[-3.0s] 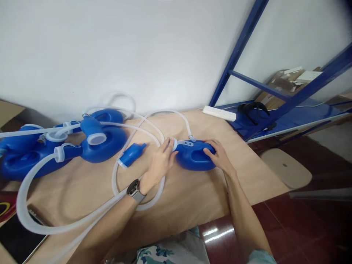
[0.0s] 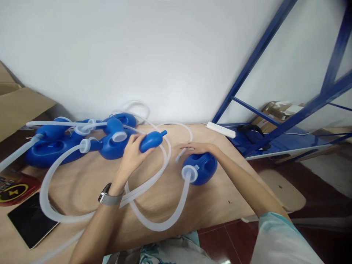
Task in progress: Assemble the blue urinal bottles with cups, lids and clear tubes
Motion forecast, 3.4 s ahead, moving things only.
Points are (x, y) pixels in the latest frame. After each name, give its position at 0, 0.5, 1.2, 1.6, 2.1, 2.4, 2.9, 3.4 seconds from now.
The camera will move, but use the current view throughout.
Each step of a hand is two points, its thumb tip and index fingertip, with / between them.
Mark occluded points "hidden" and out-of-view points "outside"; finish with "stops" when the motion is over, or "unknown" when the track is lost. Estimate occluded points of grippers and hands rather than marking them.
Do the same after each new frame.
blue cup with narrow spout: (152, 141) (156, 143) (158, 145) (167, 152) (172, 156) (167, 153) (167, 157) (170, 152)
clear corrugated tube: (131, 202) (131, 197) (135, 195) (140, 196) (139, 198) (140, 198) (138, 200) (138, 202)
left hand: (154, 146)/(147, 134) (158, 146)/(152, 137) (159, 153)/(157, 143) (167, 160)/(167, 152) (172, 164)/(173, 161) (169, 161)/(164, 151) (168, 166)/(164, 159) (171, 162)/(170, 155)
right hand: (185, 155)/(180, 151) (183, 138)/(184, 144) (187, 132)/(194, 144) (189, 134)/(201, 146) (194, 139)/(206, 154) (200, 140)/(190, 145) (193, 153)/(188, 152) (189, 150)/(183, 149)

